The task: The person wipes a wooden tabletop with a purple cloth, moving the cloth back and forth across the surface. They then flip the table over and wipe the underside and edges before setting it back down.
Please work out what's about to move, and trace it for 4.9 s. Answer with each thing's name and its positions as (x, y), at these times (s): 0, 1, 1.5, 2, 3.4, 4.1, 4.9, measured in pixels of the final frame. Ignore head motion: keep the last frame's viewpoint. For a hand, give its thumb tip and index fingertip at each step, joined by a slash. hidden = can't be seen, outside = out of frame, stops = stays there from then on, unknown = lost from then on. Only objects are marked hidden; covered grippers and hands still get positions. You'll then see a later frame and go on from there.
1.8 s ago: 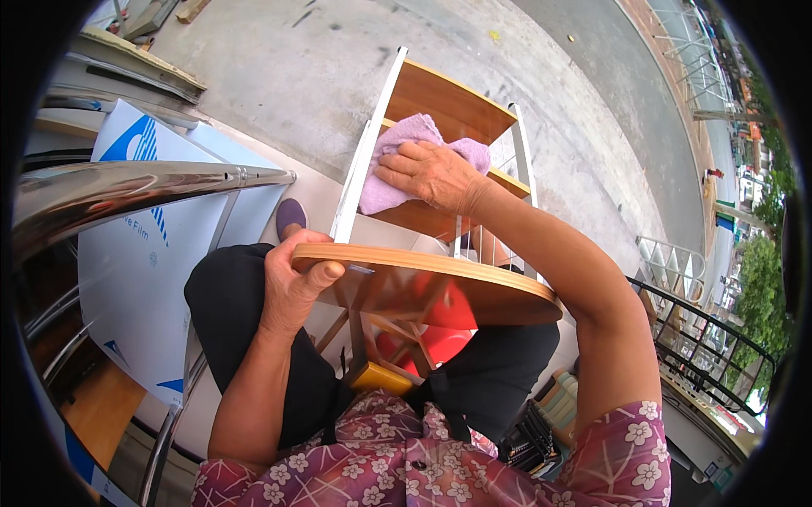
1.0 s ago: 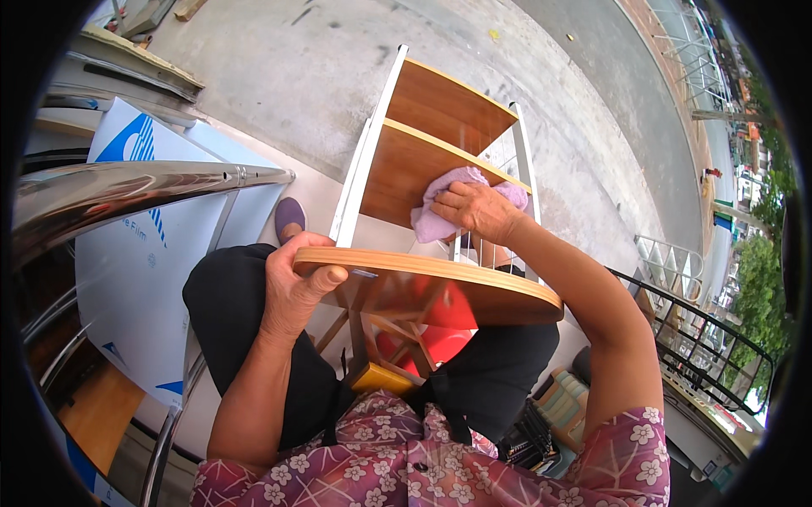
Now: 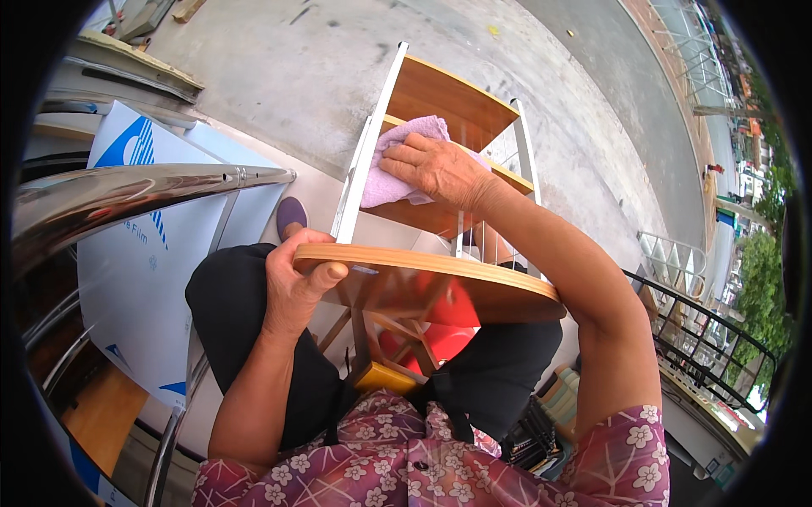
purple cloth: (406, 158) (466, 208) (471, 208) (439, 196) (575, 108) (621, 130) (547, 230)
small wooden table with shelves: (431, 234) (433, 232) (434, 234) (433, 232) (483, 177) (498, 156) (481, 168)
left hand: (348, 267)/(334, 250) (347, 266)/(333, 250) (347, 267)/(333, 252) (348, 264)/(332, 249) (328, 251)/(304, 239) (296, 134)/(315, 130) outside
right hand: (420, 195)/(391, 170) (469, 227)/(446, 207) (478, 228)/(455, 209) (454, 213)/(433, 192) (607, 90)/(610, 74) (671, 126)/(661, 118) (588, 259)/(567, 244)

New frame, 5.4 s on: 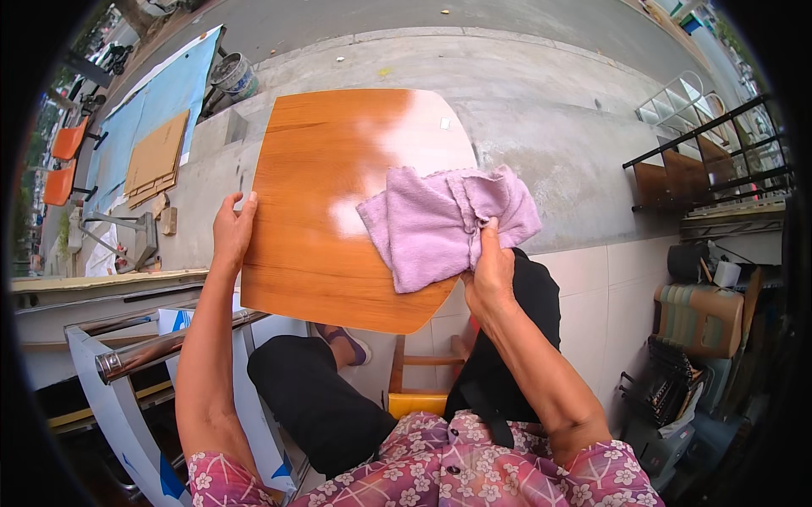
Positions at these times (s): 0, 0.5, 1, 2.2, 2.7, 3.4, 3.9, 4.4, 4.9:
purple cloth: (444, 224) (424, 253) (541, 249) (426, 264) (397, 235) (407, 216) (394, 248) (395, 250) (400, 224)
small wooden table with shelves: (355, 209) (353, 218) (343, 211) (342, 220) (343, 223) (327, 228) stops
left hand: (254, 194)/(243, 196) (245, 199)/(244, 224) (262, 212)/(244, 197) (273, 231)/(266, 206) (268, 230)/(256, 203) (254, 237)/(240, 209) stops
right hand: (490, 217)/(468, 221) (461, 255)/(450, 258) (548, 254)/(549, 241) (425, 264)/(431, 260) (390, 242)/(406, 230) (390, 227)/(387, 210) (386, 256)/(379, 242) (381, 264)/(377, 243) (390, 243)/(387, 233)

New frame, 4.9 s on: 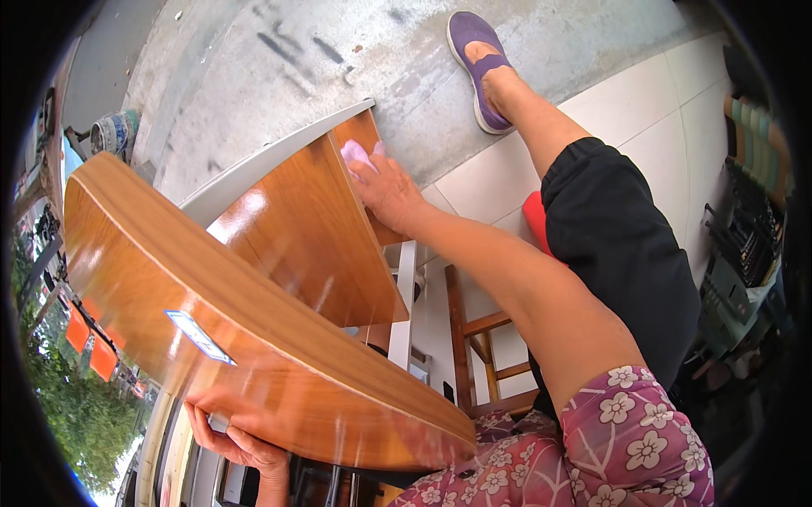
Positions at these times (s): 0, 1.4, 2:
purple cloth: (359, 157) (374, 205) (372, 211)
right hand: (364, 193)/(351, 184) (375, 219)/(356, 216) (369, 235)/(349, 233)

